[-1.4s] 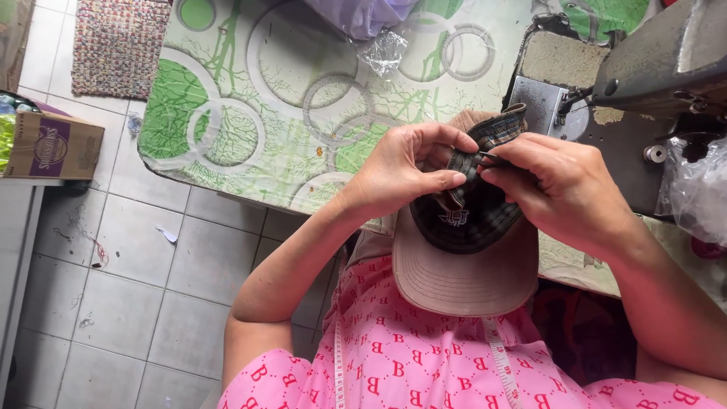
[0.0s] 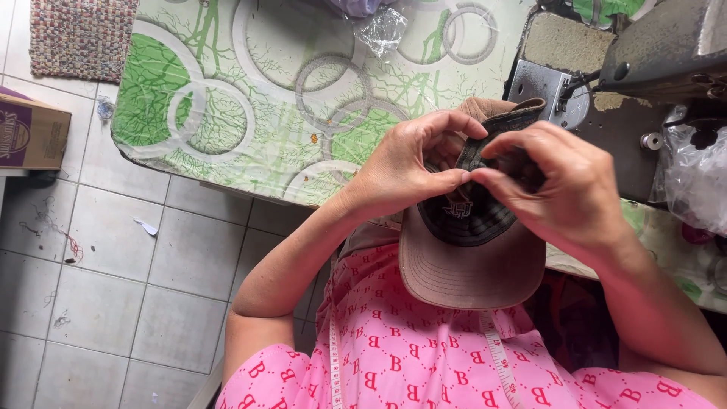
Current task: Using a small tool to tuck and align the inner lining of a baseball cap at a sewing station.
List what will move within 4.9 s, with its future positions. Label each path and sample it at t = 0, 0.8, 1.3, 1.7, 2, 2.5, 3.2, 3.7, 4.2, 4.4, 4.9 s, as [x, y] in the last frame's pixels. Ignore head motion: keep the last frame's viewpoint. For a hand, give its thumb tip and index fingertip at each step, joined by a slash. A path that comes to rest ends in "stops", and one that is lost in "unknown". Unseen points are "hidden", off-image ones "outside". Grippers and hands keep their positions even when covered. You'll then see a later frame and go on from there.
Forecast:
tan baseball cap with dark lining: [474, 211] [471, 215] [474, 214] [459, 203] [455, 203] [453, 206] [459, 209] [467, 211] [462, 210] [468, 204] [546, 194]
small dark hand tool: [517, 166] [535, 162] [548, 160] [549, 136] [549, 129] [543, 137] [548, 181] [542, 196] hidden hidden hidden
left hand: [468, 175]/[481, 141] [464, 176]/[482, 144] [486, 179]/[486, 152] [438, 140]/[467, 129] [459, 152]/[464, 127] [439, 121]/[439, 131] [450, 163]/[470, 128] [479, 188]/[492, 177] [468, 162]/[454, 155] [473, 164]/[462, 159] [513, 175]/[505, 169]
right hand: [477, 169]/[491, 156] [493, 163]/[502, 156] [510, 147]/[518, 123] [538, 127]/[529, 101] [535, 120]/[527, 100] [532, 127]/[519, 111] [511, 162]/[528, 146] [514, 173]/[517, 168] [467, 186]/[478, 147] [459, 181]/[477, 128] [504, 173]/[506, 139]

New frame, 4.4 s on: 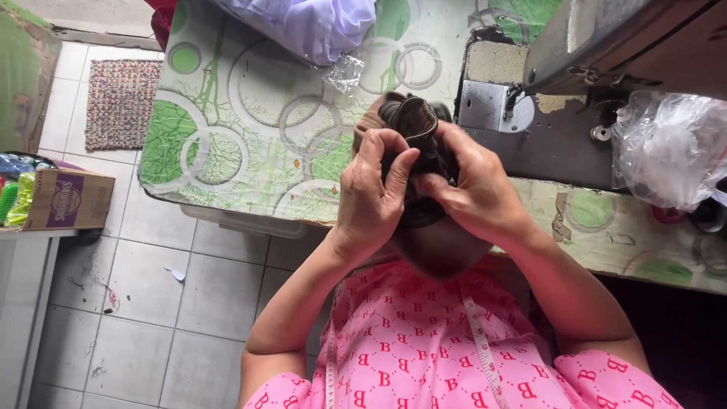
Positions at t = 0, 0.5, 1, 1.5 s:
tan baseball cap with dark lining: [420, 191] [489, 177] [498, 178] [502, 181]
left hand: [412, 154]/[405, 152] [448, 160]/[443, 156] [449, 172]/[447, 163] [432, 150]/[430, 148]
right hand: [414, 176]/[420, 129] [457, 167]/[451, 137] [461, 168]/[453, 150] [446, 170]/[444, 156]

